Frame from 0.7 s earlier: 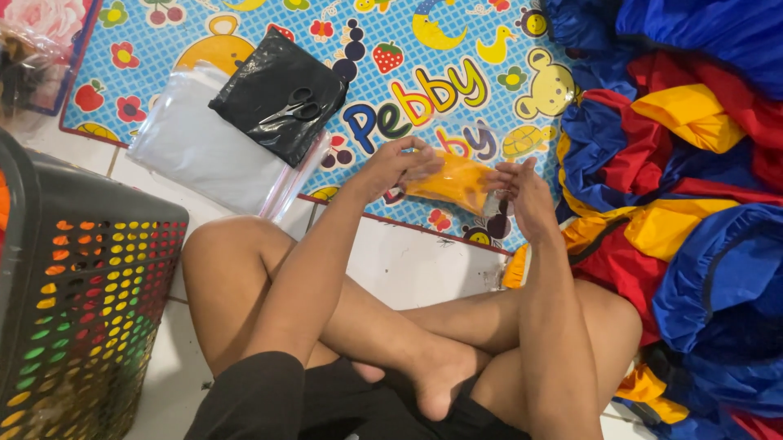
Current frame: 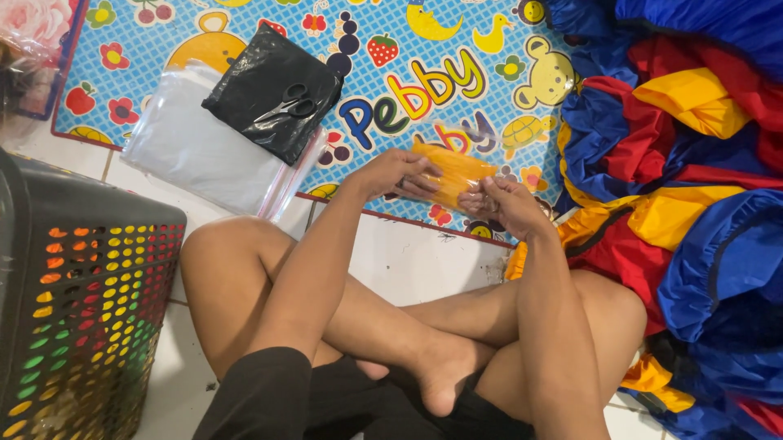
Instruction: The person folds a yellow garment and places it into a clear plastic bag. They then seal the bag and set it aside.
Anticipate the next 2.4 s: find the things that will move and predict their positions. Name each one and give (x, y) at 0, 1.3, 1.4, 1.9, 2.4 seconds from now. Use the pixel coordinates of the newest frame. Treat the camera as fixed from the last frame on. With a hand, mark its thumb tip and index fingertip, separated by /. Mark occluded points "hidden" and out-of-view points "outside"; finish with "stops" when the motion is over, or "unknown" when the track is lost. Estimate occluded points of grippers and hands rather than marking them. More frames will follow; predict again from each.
left hand: (430, 159)/(441, 172) (422, 126)/(423, 140) (414, 123)/(418, 137) (409, 115)/(399, 111) (476, 183)/(471, 170)
right hand: (485, 180)/(474, 188) (498, 149)/(486, 165) (500, 151)/(488, 167) (496, 148)/(484, 164) (495, 155)/(488, 172)

